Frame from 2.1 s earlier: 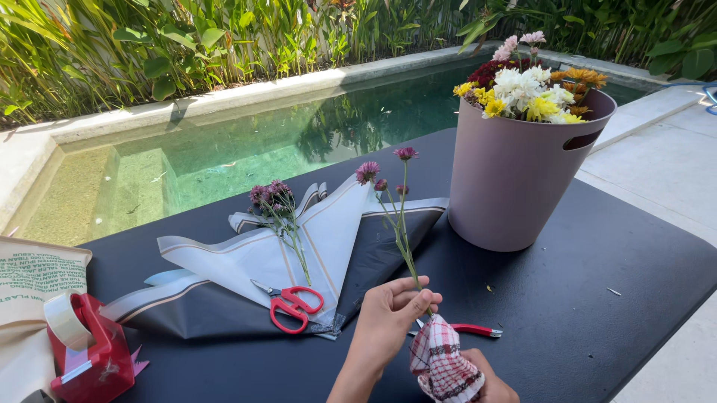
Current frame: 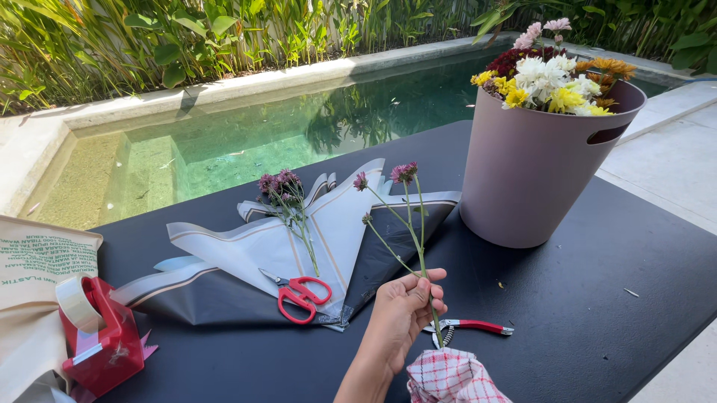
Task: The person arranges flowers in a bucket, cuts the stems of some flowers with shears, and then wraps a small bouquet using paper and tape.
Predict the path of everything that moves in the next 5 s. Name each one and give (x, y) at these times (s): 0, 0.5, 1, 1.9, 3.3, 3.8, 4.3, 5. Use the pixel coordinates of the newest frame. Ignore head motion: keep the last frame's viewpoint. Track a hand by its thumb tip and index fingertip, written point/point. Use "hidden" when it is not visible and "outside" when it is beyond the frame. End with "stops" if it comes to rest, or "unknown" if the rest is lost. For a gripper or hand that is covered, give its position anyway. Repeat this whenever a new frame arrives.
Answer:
purple chrysanthemum stem: (414, 235) (403, 230) (417, 219) (412, 230) (387, 213) (324, 213) (248, 216) (289, 191)
red and white checkered cloth: hidden (495, 334) (518, 279) stops
left hand: (430, 278)/(445, 274) (417, 269)/(430, 263) (440, 279)/(448, 269) (436, 280)/(433, 273) (408, 248)/(408, 245) (342, 239)/(347, 239) (264, 233)/(274, 230) (288, 254)/(295, 252)

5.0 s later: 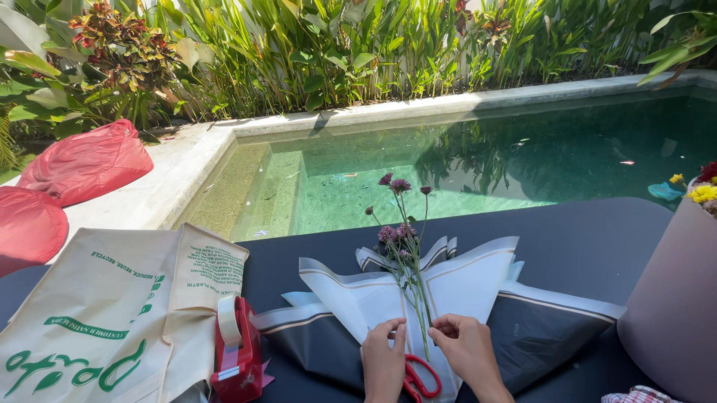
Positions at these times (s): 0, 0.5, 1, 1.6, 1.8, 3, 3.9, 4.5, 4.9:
purple chrysanthemum stem: (412, 255) (386, 288) stops
piece of clear tape: hidden hidden hidden hidden hidden hidden (228, 389) outside (362, 307)
left hand: (401, 324)/(407, 322) (402, 322)/(402, 307) (410, 332)/(405, 316) (411, 332)/(410, 320) (378, 323)/(382, 315) (201, 384)/(207, 374) (221, 394)/(206, 390) outside/(215, 402) (307, 335)/(309, 331)
right hand: (428, 329)/(429, 333) (414, 334)/(411, 338) (429, 328)/(428, 324) (428, 330)/(423, 328) (398, 325)/(391, 319) (230, 357)/(227, 367) (236, 392)/(233, 398) (243, 402)/outside (359, 307)/(359, 316)

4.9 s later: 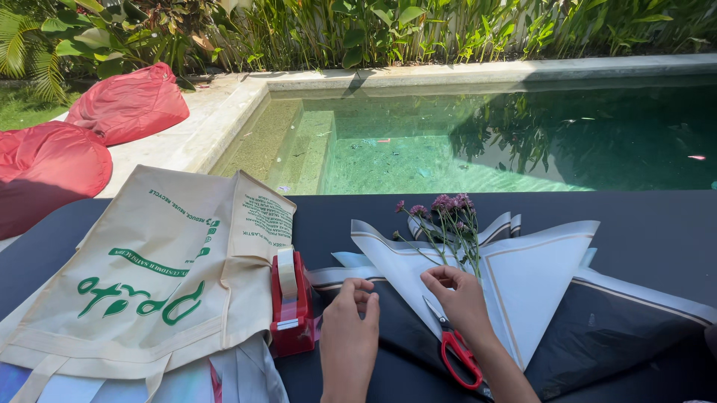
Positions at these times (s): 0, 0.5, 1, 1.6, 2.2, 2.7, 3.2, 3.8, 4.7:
purple chrysanthemum stem: (439, 252) (440, 251) (431, 244) (431, 243) (429, 240) (426, 242) (430, 244) (444, 258) (444, 258)
piece of clear tape: (425, 274) (468, 257) (436, 258) (433, 260) hidden hidden hidden hidden hidden
left hand: (373, 296)/(374, 291) (466, 295)/(451, 270) (462, 299)/(453, 274) (462, 293)/(453, 273) (462, 295)/(454, 273) (457, 295)/(456, 282) (464, 301)/(457, 285) (284, 319)/(280, 294) (272, 325)/(271, 314)
right hand: (423, 274)/(421, 282) (471, 255)/(469, 258) (434, 256)/(435, 260) (433, 258)/(435, 262) (430, 262)/(431, 265) (432, 259)/(431, 266) (448, 269)/(429, 263) (323, 298)/(315, 299) (285, 304)/(285, 317)

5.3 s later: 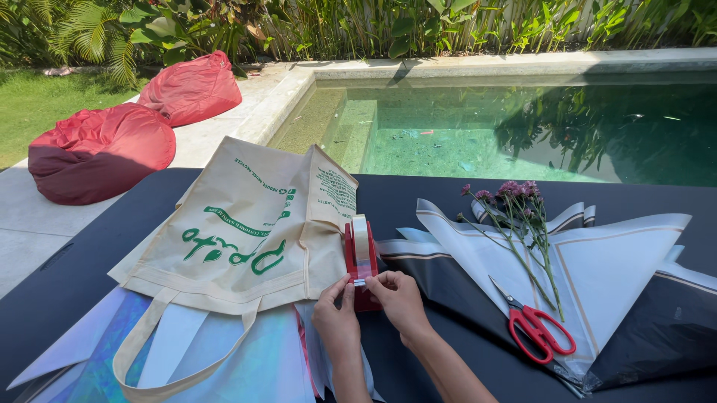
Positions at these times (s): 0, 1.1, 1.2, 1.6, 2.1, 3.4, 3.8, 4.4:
piece of clear tape: (361, 281) (503, 281) (540, 278) (566, 273) (542, 259) (526, 236) (516, 236) hidden
left hand: (351, 285)/(348, 276) (451, 258)/(462, 246) (509, 267)/(511, 264) (566, 267)/(567, 280) (537, 258)/(536, 261) (530, 275)/(520, 249) stops
right hand: (367, 277)/(365, 288) (501, 279)/(504, 291) (539, 273)/(543, 292) (562, 271)/(572, 289) (550, 258)/(552, 268) (530, 227)/(532, 238) (514, 229)/(521, 240) (513, 235)/(522, 241)

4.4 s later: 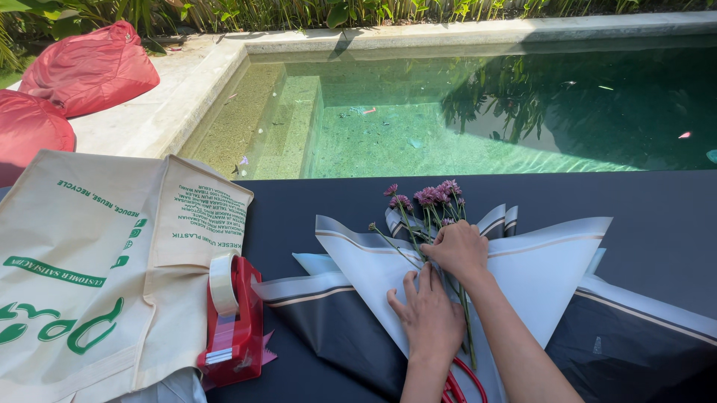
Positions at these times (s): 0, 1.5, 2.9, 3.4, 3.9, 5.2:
right hand: (426, 248)/(437, 255) (460, 257)/(437, 258) (440, 246)/(436, 255) (432, 254)/(441, 261) (433, 252)/(427, 260) (462, 254)/(435, 255)

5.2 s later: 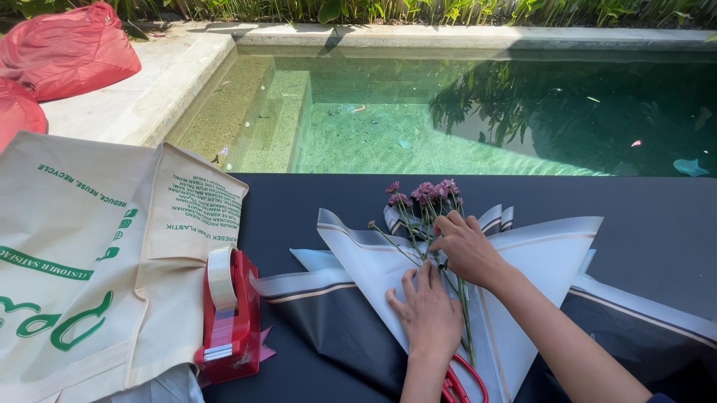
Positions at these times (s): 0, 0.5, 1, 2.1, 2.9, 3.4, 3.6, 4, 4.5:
purple chrysanthemum stem: (416, 241) (416, 240) (497, 203) stops
left hand: (445, 299)/(434, 267) (446, 300)/(435, 268) (440, 301)/(448, 276) (491, 360)/(498, 339) outside outside outside outside outside
right hand: (460, 250)/(433, 251) (442, 254)/(428, 247) (490, 294)/(469, 280) outside outside outside outside outside outside

